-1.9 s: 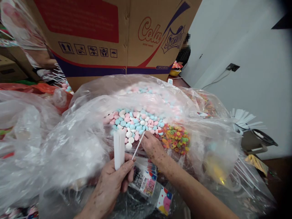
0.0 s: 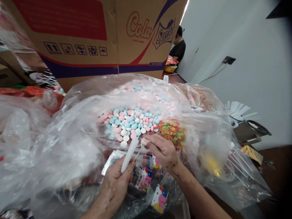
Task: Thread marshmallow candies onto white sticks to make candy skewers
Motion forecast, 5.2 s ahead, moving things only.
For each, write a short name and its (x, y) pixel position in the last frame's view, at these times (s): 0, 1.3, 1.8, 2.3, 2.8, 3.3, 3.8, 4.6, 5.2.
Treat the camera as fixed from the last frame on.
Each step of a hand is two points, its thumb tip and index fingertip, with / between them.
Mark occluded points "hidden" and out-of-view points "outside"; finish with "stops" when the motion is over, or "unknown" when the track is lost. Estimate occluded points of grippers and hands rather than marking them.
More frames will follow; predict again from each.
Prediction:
bundle of white sticks: (130, 155) (116, 151) (114, 152) (116, 150) (127, 154) (128, 155) (114, 152) (106, 152) (106, 152)
white skewer stick: (138, 154) (130, 147) (129, 147) (130, 146) (138, 148) (138, 152) (130, 147) (123, 146) (124, 144)
white and pink marshmallow pair: (145, 142) (128, 151) (127, 151) (128, 150) (134, 153) (134, 157) (126, 154) (119, 153) (121, 152)
orange gummy ring: hidden hidden hidden hidden (147, 135) (144, 143) (130, 148) (123, 145) (125, 144)
left hand: (134, 162)/(136, 164) (128, 157)/(126, 160) (127, 158)/(125, 161) (126, 157)/(126, 161) (129, 159)/(132, 164) (129, 161)/(130, 172) (124, 161)/(125, 163) (116, 159)/(117, 162) (117, 159)/(118, 164)
right hand: (149, 143)/(141, 137) (157, 138)/(156, 140) (153, 136)/(153, 139) (149, 134)/(146, 137) (148, 133)/(149, 132) (144, 144)/(143, 142) (145, 132)/(141, 128) (136, 135)/(131, 134) (148, 144)/(144, 147)

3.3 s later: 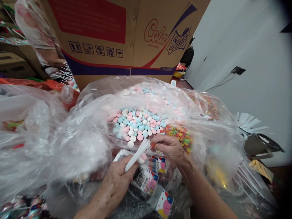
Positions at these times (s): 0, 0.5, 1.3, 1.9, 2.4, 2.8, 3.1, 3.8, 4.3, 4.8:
bundle of white sticks: (136, 156) (124, 151) (115, 150) (116, 150) (117, 151) (118, 151) (119, 151) (129, 154) (134, 154) (134, 155)
white skewer stick: (146, 153) (139, 148) (132, 146) (133, 144) (135, 145) (136, 146) (136, 146) (141, 149) (143, 151) (144, 151)
white and pink marshmallow pair: (142, 158) (135, 154) (128, 152) (129, 151) (131, 152) (132, 153) (132, 153) (137, 155) (139, 156) (140, 157)
orange gummy ring: (153, 145) (139, 148) (132, 145) (133, 144) (135, 145) (136, 146) (136, 146) (141, 149) (143, 151) (144, 151)
pink and blue marshmallow pair: hidden hidden hidden hidden hidden (153, 137) (149, 141) (153, 137) (154, 139) (151, 141)
left hand: (137, 162)/(137, 172) (133, 161)/(133, 163) (126, 158)/(126, 161) (125, 158)/(126, 164) (128, 159)/(127, 166) (129, 160)/(128, 165) (130, 159)/(129, 163) (133, 161)/(135, 163) (135, 161)/(135, 169) (137, 162)/(139, 167)
right hand: (153, 147)/(152, 144) (154, 134)/(149, 130) (143, 136)/(139, 135) (155, 147)/(151, 149) (146, 142)/(143, 143) (152, 137)/(149, 135) (149, 142)/(146, 142) (151, 138)/(151, 134) (153, 139)/(150, 134) (150, 142)/(145, 135)

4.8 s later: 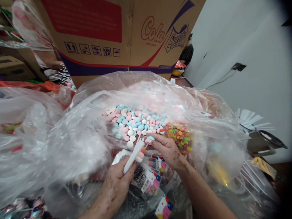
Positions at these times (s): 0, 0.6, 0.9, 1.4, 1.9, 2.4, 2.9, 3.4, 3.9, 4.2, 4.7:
bundle of white sticks: (134, 155) (131, 156) (125, 151) (123, 153) (125, 154) (125, 154) (128, 155) (138, 155) (138, 159) (125, 157) (113, 153)
white skewer stick: (143, 151) (140, 155) (139, 148) (139, 149) (140, 150) (140, 150) (141, 150) (145, 154) (145, 161) (140, 153) (130, 148)
white and pink marshmallow pair: (140, 156) (137, 159) (136, 153) (135, 155) (135, 156) (135, 156) (136, 156) (141, 159) (141, 166) (136, 159) (127, 154)
orange gummy ring: (143, 151) (140, 155) (138, 149) (137, 151) (139, 152) (139, 152) (139, 153) (139, 154) (139, 154) (139, 155) (129, 150)
pink and blue marshmallow pair: (150, 140) (142, 152) (141, 144) (140, 146) (142, 147) (141, 146) (143, 147) (146, 153) (146, 160) (142, 151) (132, 145)
red gummy ring: hidden hidden hidden hidden hidden hidden hidden (153, 140) (148, 143) (145, 145) (136, 140)
left hand: (136, 162)/(139, 167) (136, 163)/(135, 171) (134, 159)/(132, 167) (133, 160)/(131, 168) (133, 162)/(132, 169) (134, 161)/(132, 172) (135, 162)/(135, 167) (137, 162)/(137, 174) (140, 166)/(141, 175) (134, 163)/(134, 170) (126, 157)/(123, 170)
right hand: (149, 142)/(144, 135) (143, 155)/(135, 146) (164, 140)/(158, 135) (168, 144)/(164, 146) (164, 143)/(161, 145) (159, 141)/(155, 143) (157, 140)/(154, 141) (155, 142)/(154, 139) (149, 158)/(146, 155) (153, 136)/(149, 131) (146, 136)/(145, 137)

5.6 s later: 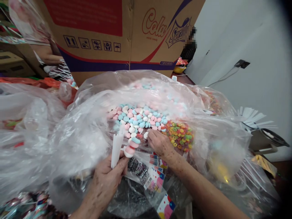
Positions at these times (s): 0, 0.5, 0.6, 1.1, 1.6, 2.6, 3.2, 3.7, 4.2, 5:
bundle of white sticks: (117, 150) (116, 150) (116, 150) (130, 152) (132, 151) hidden (126, 143) (124, 145) (122, 145) (115, 145)
white skewer stick: (133, 145) (132, 145) (133, 145) (140, 148) (142, 148) (158, 146) hidden hidden hidden (130, 141)
white and pink marshmallow pair: (129, 151) (128, 151) (128, 151) (136, 154) (137, 154) hidden hidden hidden hidden hidden
orange gummy ring: (132, 148) (131, 147) (131, 147) (139, 151) (140, 150) hidden hidden hidden hidden hidden
pink and blue marshmallow pair: (135, 142) (134, 142) (134, 142) (142, 146) (143, 145) hidden hidden hidden hidden hidden
red gummy ring: (139, 137) (138, 136) (138, 136) (146, 141) (147, 140) hidden hidden hidden hidden hidden
white marshmallow: (146, 135) (145, 136) (145, 136) (153, 132) (150, 134) (165, 134) hidden hidden hidden hidden
left hand: (129, 155)/(128, 160) (129, 155)/(127, 159) (129, 155)/(128, 158) (134, 158)/(136, 164) (135, 156)/(139, 156) unknown
right hand: (150, 135)/(147, 136) (147, 137)/(143, 137) (147, 138)/(143, 138) (153, 131)/(154, 130) (152, 135)/(151, 129) (166, 137)/(162, 128) unknown

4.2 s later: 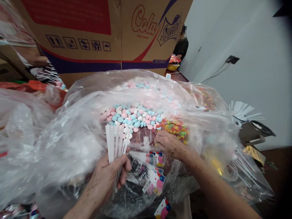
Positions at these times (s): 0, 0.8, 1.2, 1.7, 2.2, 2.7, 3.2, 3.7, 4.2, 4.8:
bundle of white sticks: (116, 147) (109, 147) (113, 148) (116, 147) (118, 147) (117, 147) (118, 147) (127, 152) (130, 152) (131, 153)
white skewer stick: hidden (124, 142) (128, 145) (129, 148) (130, 149) (129, 149) (130, 149) (137, 149) (137, 149) (138, 152)
white and blue marshmallow pair: hidden hidden hidden hidden (139, 139) (139, 140) (139, 142) (146, 135) (146, 134) (144, 136)
left hand: (130, 154)/(130, 159) (123, 155)/(123, 167) (127, 155)/(127, 165) (130, 155)/(128, 167) (131, 155)/(129, 166) (131, 155)/(129, 164) (129, 157)/(128, 170) (130, 160)/(131, 169) (131, 161)/(131, 172) (135, 162)/(135, 168)
right hand: (156, 142)/(157, 146) (134, 140)/(133, 141) (143, 126)/(135, 120) (150, 132)/(146, 132) (142, 138)/(140, 139) (140, 138)/(137, 139) (139, 143)/(137, 143) (146, 136)/(146, 131) (147, 134)/(146, 130) (147, 139)/(141, 134)

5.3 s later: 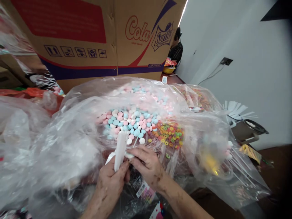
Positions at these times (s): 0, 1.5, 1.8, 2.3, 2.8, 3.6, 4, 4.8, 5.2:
bundle of white sticks: (120, 151) (133, 154) (139, 155) (137, 155) (126, 152) (112, 153) (114, 153) (126, 155) (129, 154)
white skewer stick: (134, 147) (143, 152) (145, 153) (144, 152) (138, 147) (126, 147) (127, 147) (134, 150) (137, 151)
white and blue marshmallow pair: (130, 155) (139, 157) (142, 158) (141, 158) (134, 154) (123, 154) (125, 153) (130, 156) (133, 156)
yellow gummy ring: hidden (155, 140) (153, 140) (149, 143) (136, 149) (125, 148) (127, 149) hidden hidden
white and blue marshmallow pair: hidden hidden hidden hidden hidden hidden (141, 140) (145, 135) (145, 136)
left hand: (130, 161)/(128, 170) (135, 163)/(136, 170) (137, 163)/(140, 170) (137, 163)/(137, 171) (130, 160)/(129, 171) (122, 160)/(119, 174) (124, 160)/(122, 170) (125, 163)/(126, 171) (127, 162)/(128, 171)
right hand: (133, 157)/(125, 152) (154, 138)/(156, 138) (153, 141)/(155, 137) (152, 146)/(150, 143) (151, 145)/(146, 143) (145, 135)/(145, 136) (145, 141)/(143, 143) (146, 135)/(150, 132) (146, 136)/(148, 132)

